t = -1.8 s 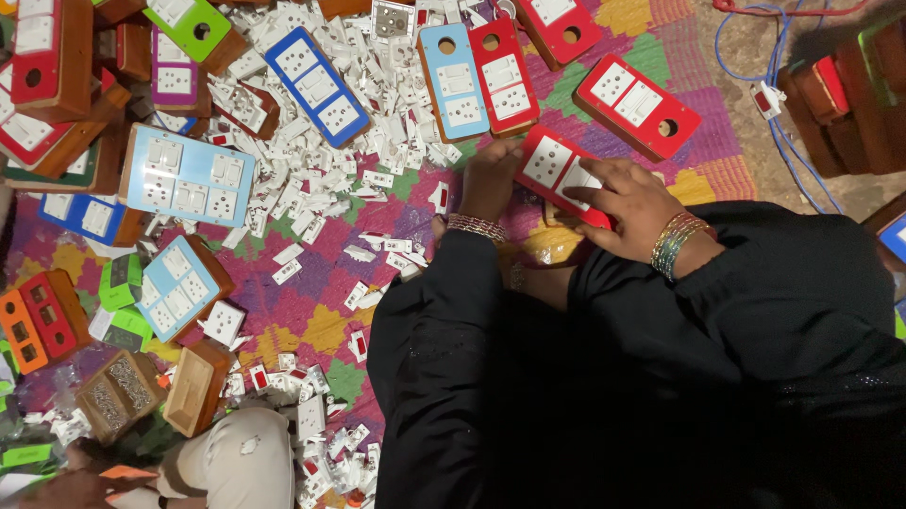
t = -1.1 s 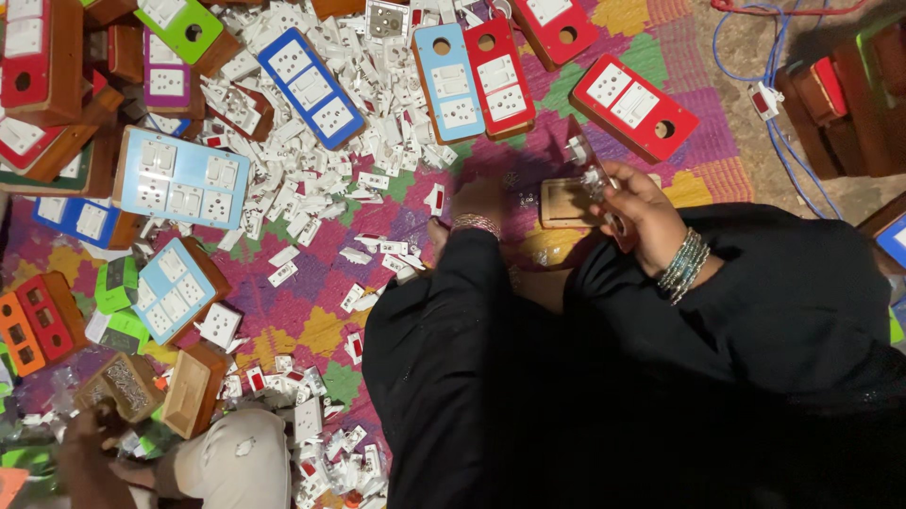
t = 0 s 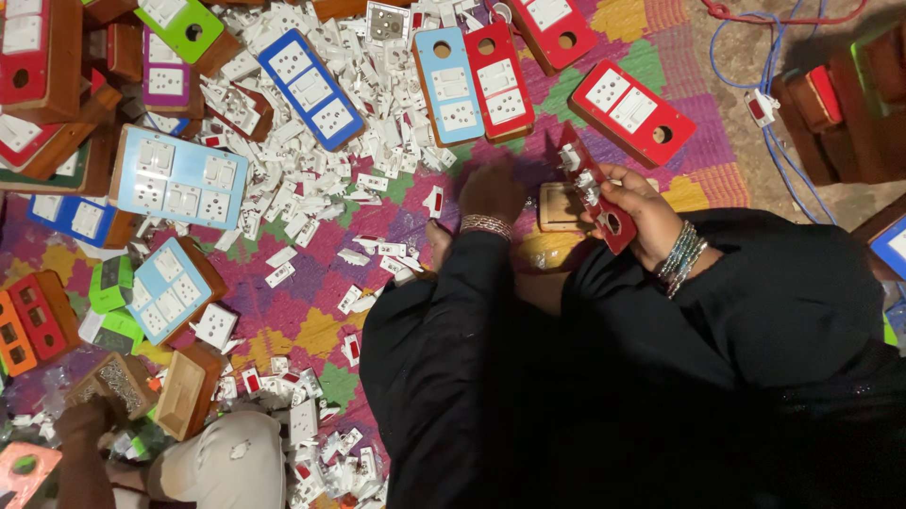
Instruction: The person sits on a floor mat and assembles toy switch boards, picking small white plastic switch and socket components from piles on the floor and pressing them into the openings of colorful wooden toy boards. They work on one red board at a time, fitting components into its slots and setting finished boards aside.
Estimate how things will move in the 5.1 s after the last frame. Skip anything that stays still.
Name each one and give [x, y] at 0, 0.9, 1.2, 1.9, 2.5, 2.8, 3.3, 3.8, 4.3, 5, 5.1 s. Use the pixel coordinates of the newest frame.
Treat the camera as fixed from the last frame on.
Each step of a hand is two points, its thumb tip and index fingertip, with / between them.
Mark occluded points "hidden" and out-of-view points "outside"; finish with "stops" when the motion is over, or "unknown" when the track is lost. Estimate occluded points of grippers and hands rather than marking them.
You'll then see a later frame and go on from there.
left hand: [519, 180]/[514, 176] [568, 181]/[562, 180] [569, 184]/[564, 180] [575, 180]/[568, 180] [572, 180]/[569, 180] [571, 177]/[564, 179] [575, 180]/[566, 177] [575, 177]/[565, 177] [566, 177]/[559, 179] [566, 189]/[566, 190] [565, 188]/[566, 190]

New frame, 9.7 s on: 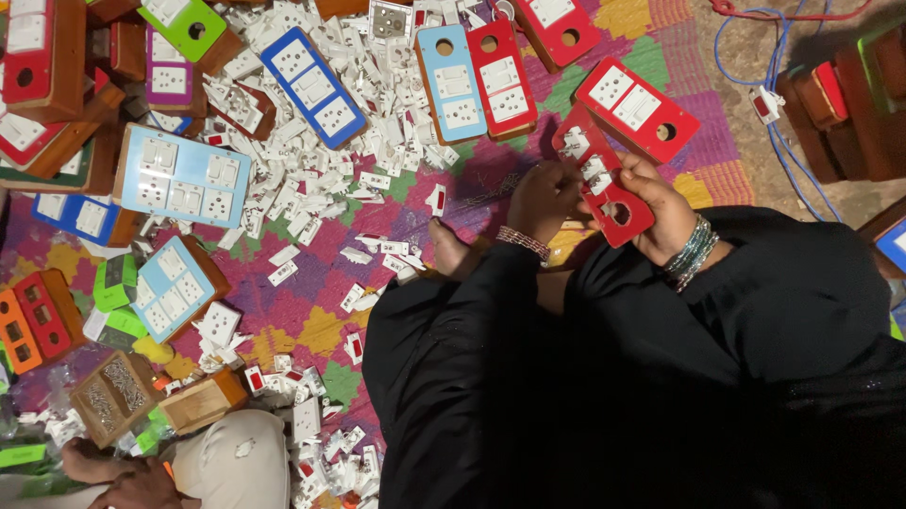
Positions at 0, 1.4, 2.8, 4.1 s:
right hand: [626, 171]/[602, 160] [625, 172]/[603, 164] [617, 174]/[598, 161] [615, 179]/[609, 177]

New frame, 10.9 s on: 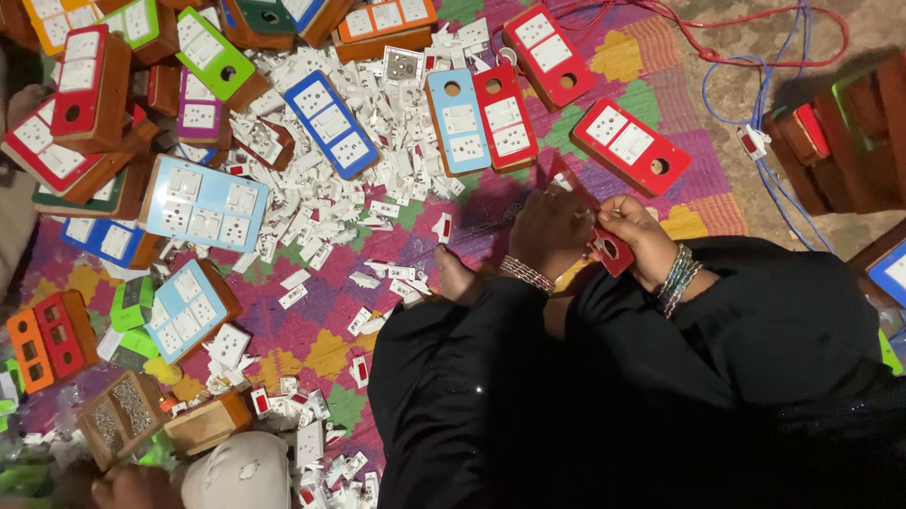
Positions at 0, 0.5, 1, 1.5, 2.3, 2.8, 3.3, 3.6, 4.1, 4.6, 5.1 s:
left hand: [587, 213]/[580, 211] [585, 212]/[583, 207] [591, 229]/[581, 222] [588, 218]/[583, 216] [587, 215]/[578, 213] [588, 217]/[582, 220] [587, 216]/[580, 216] [585, 223]/[579, 219] [546, 207]/[538, 209] [513, 222]/[511, 226] [528, 227]/[525, 228]
right hand: [604, 214]/[601, 214] [605, 216]/[601, 215] [604, 216]/[601, 214] [604, 215]/[600, 215] [603, 215]/[599, 214] [603, 214]/[600, 215] [605, 215]/[601, 215] [605, 215]/[603, 213] [610, 208]/[607, 205] [612, 204]/[596, 194] [611, 211]/[589, 194]

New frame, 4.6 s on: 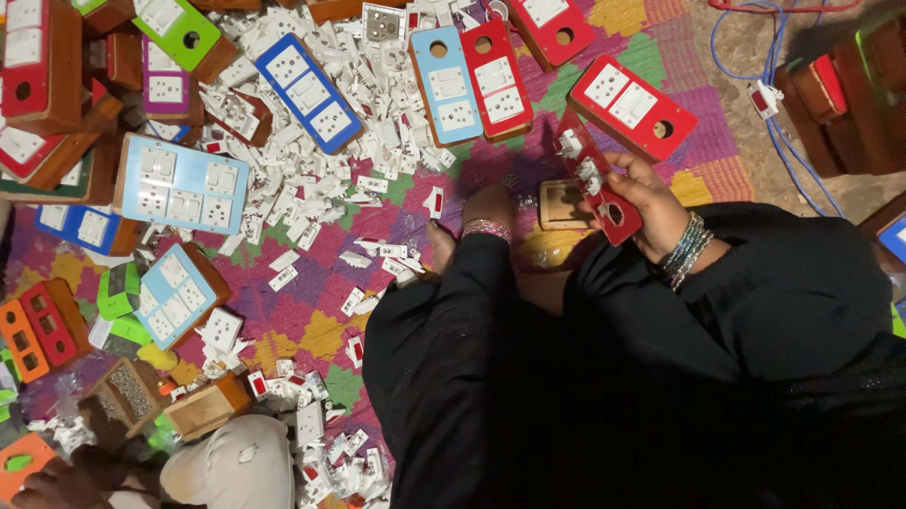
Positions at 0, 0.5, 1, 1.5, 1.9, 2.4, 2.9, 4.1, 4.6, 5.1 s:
red switchboard faceplate with white sockets: [597, 175] [595, 182] [591, 185] [589, 186] stops
left hand: [508, 194]/[506, 198] [524, 198]/[520, 199] [535, 197]/[529, 197] [530, 169]/[529, 167] [559, 176]/[559, 172] [566, 177]/[566, 172] [563, 176]/[563, 172] [572, 175]/[567, 174] stops
right hand: [611, 173]/[595, 162] [611, 180]/[587, 162] [608, 185]/[584, 166] [607, 184]/[584, 168] [603, 185]/[583, 171] stops

